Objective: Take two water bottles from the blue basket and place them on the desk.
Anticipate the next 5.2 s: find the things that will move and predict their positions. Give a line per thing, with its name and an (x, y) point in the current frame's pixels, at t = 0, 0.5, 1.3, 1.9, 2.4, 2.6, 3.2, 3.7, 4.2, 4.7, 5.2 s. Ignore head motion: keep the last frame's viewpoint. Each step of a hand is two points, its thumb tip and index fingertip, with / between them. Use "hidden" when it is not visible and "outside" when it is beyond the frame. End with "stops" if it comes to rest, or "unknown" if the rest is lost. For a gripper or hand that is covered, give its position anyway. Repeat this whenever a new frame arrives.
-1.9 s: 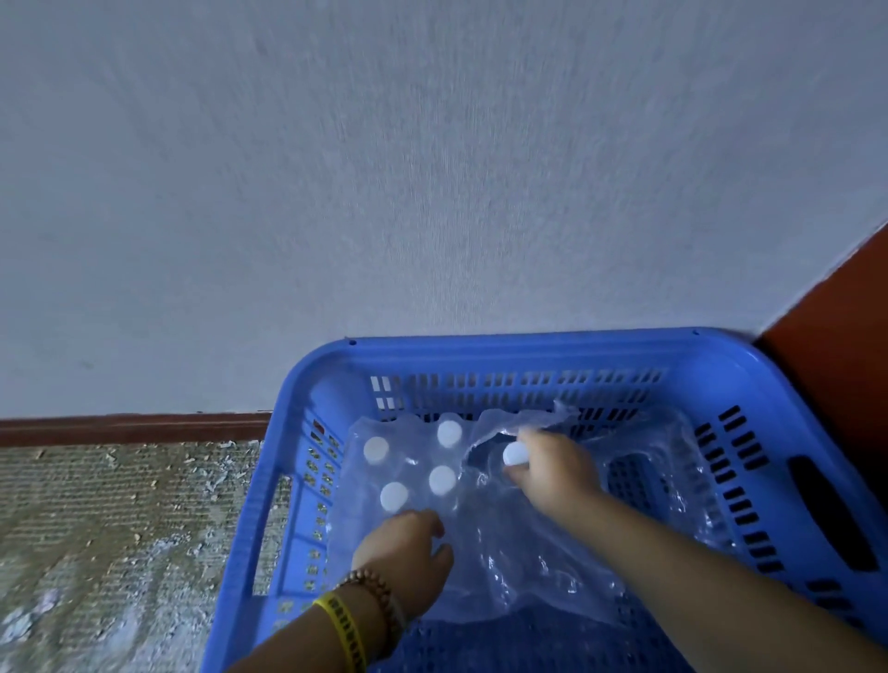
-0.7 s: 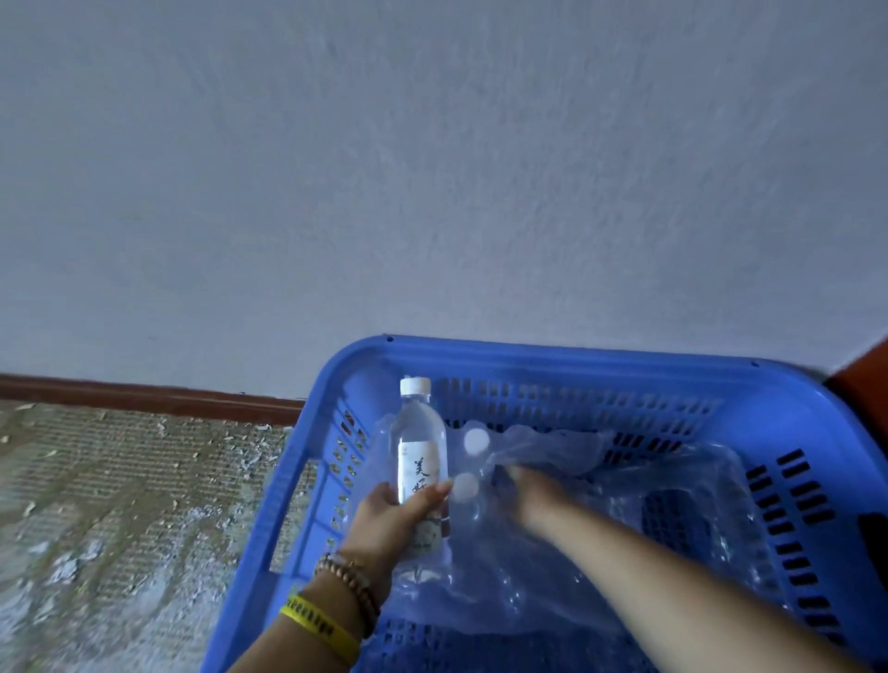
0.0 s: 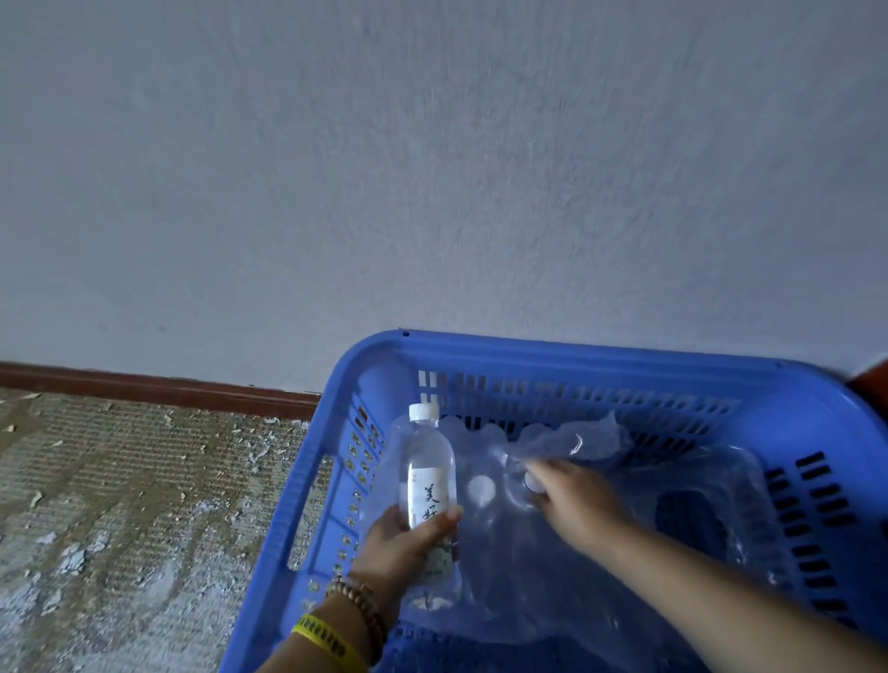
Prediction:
clear water bottle with white cap: (430, 506) (475, 465) (506, 445) hidden hidden hidden hidden hidden hidden hidden hidden
clear water bottle with white cap: (524, 500) (593, 462) (593, 485) hidden hidden hidden hidden hidden hidden hidden hidden
left hand: (471, 520)/(449, 518) (515, 485)/(497, 471) (584, 473)/(582, 471) unknown
right hand: (534, 488)/(532, 482) (592, 433)/(591, 388) (561, 353)/(561, 389) unknown

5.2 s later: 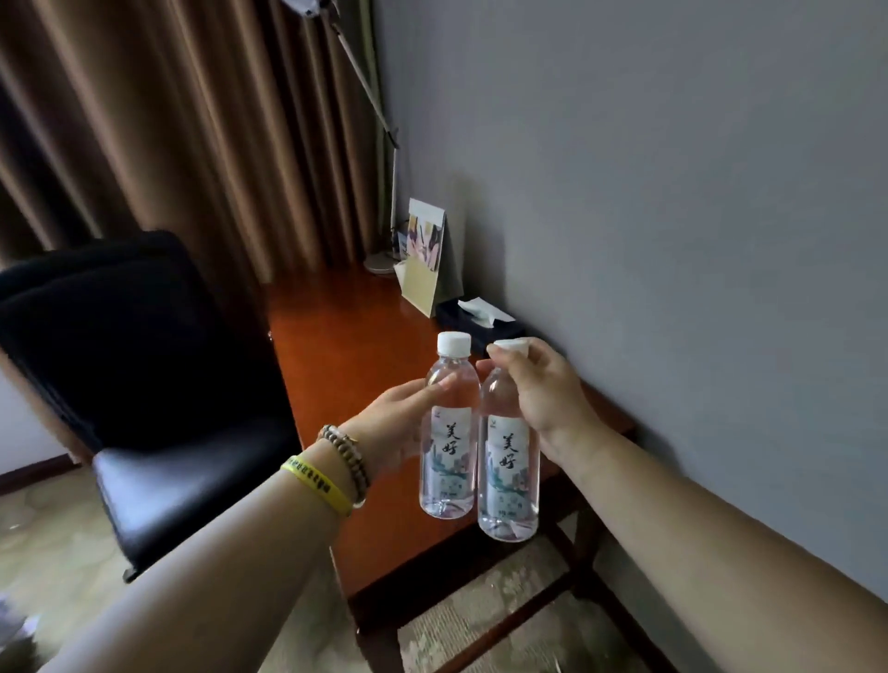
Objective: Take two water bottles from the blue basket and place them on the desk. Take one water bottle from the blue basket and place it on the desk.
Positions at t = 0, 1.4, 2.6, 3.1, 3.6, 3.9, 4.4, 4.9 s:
clear water bottle with white cap: (450, 429) (555, 350) (552, 344) (552, 344) hidden hidden hidden hidden
clear water bottle with white cap: (509, 444) (580, 356) (576, 361) (576, 361) hidden hidden hidden hidden
left hand: (454, 381)/(459, 390) (560, 349)/(570, 343) (532, 347)/(535, 338) (597, 410)/(577, 411) outside unknown
right hand: (483, 345)/(486, 352) (579, 335)/(585, 331) (606, 339)/(615, 352) (625, 440)/(637, 459) outside unknown

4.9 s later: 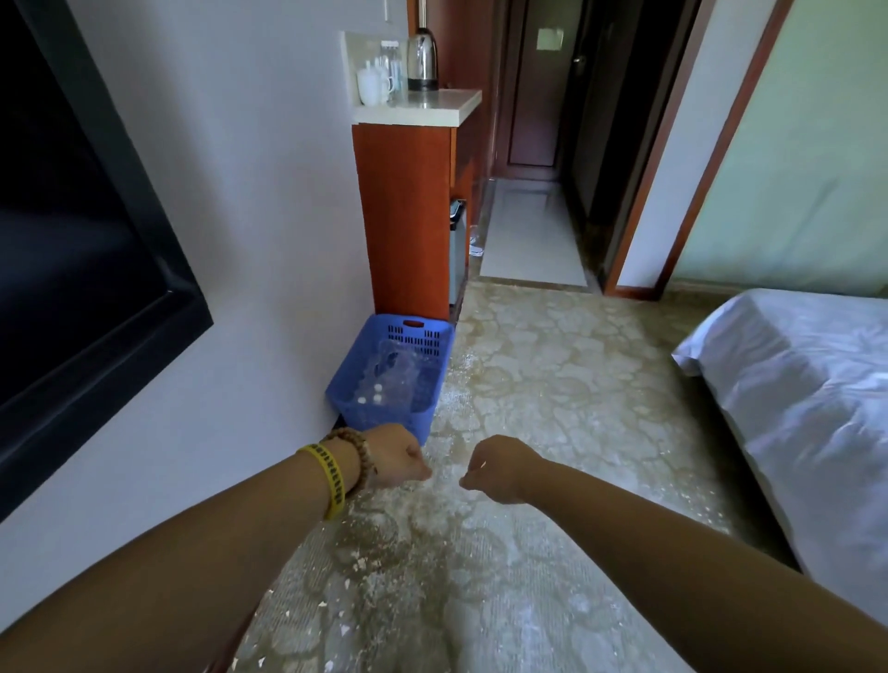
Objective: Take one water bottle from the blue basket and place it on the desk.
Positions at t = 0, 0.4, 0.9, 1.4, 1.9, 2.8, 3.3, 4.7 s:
clear water bottle with white cap: hidden hidden hidden hidden (385, 385) (385, 385) (385, 385) (378, 356)
left hand: (429, 460)/(404, 470) (488, 382)/(472, 380) (499, 327)/(488, 324) (437, 269)/(429, 273) (392, 244)/(387, 253) (391, 306)/(389, 314) (381, 391)/(375, 397) (370, 350)/(376, 351)
right hand: (458, 476)/(477, 477) (505, 394)/(512, 398) (530, 322)/(534, 326) (468, 268)/(474, 273) (415, 251)/(419, 254) (408, 292)/(414, 286) (384, 369)/(383, 373) (351, 343)/(356, 351)

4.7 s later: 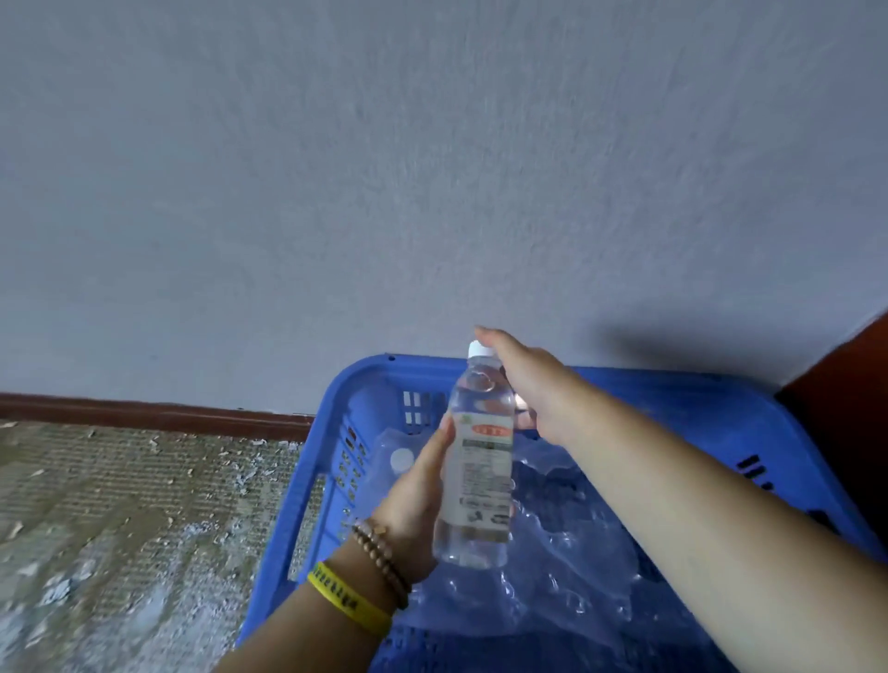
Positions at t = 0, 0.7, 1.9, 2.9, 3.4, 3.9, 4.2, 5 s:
clear water bottle with white cap: (477, 458) (444, 392) hidden hidden hidden hidden hidden hidden
left hand: (461, 412)/(512, 443) (400, 341)/(499, 369) unknown
right hand: (470, 332)/(468, 369) (451, 330)/(435, 313) unknown

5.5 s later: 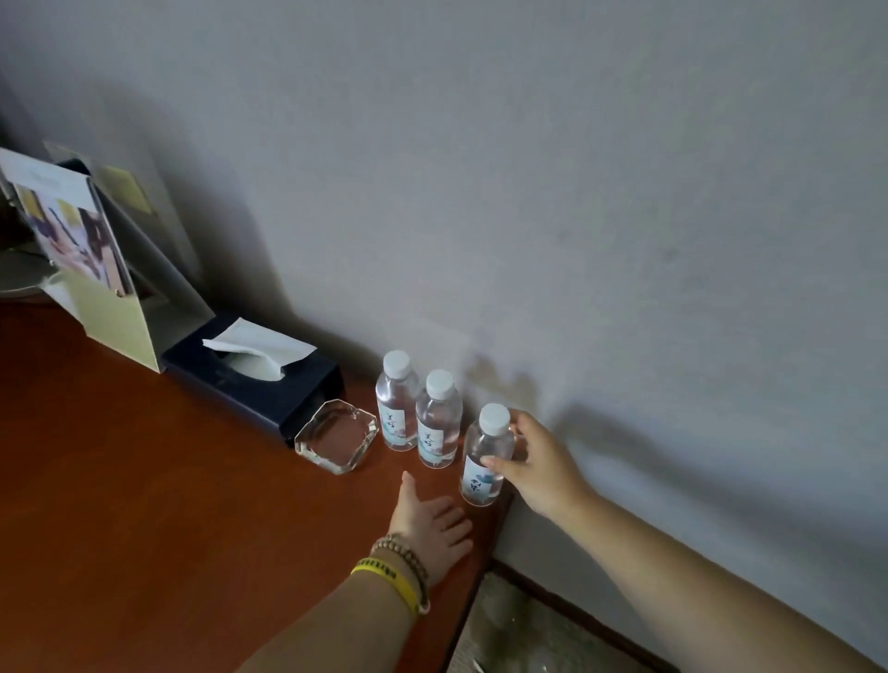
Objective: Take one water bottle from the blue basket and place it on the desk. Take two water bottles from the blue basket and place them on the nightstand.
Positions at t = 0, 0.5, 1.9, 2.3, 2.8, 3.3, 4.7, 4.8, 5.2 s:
clear water bottle with white cap: (486, 457) (482, 433) (508, 472) hidden hidden hidden hidden hidden hidden
left hand: (414, 471)/(455, 508) (422, 446)/(467, 478) outside/(644, 667) unknown
right hand: (484, 464)/(489, 420) (485, 442)/(492, 398) outside unknown

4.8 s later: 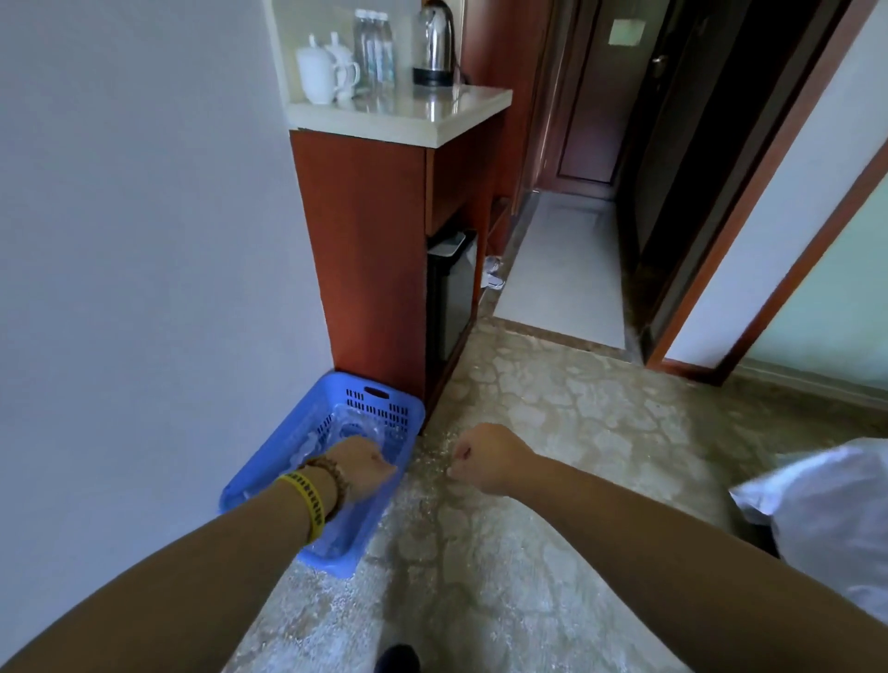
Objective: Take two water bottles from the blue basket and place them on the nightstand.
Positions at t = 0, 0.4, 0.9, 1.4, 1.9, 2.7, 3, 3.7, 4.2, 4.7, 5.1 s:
clear water bottle with white cap: hidden (303, 514) (303, 514) (303, 514) (303, 514) (303, 514) (302, 512) (308, 447) (296, 462) (269, 505) (281, 506)
left hand: (389, 461)/(371, 484) (310, 369)/(295, 385) (273, 370)/(264, 374) (299, 389)/(303, 392) (319, 485)/(308, 495) (311, 518)/(285, 520) (314, 519)/(290, 518) (315, 501)/(295, 502) (289, 457)/(305, 455) (270, 489)/(271, 496) (277, 492)/(277, 494)
right hand: (451, 467)/(459, 466) (370, 366)/(382, 369) (336, 351)/(346, 351) (352, 343)/(357, 329) (343, 435)/(349, 437) (315, 497)/(291, 489) (297, 499)/(287, 502) (294, 436)/(294, 436) (262, 438)/(282, 432) (302, 457)/(308, 461) (289, 496)/(292, 492)

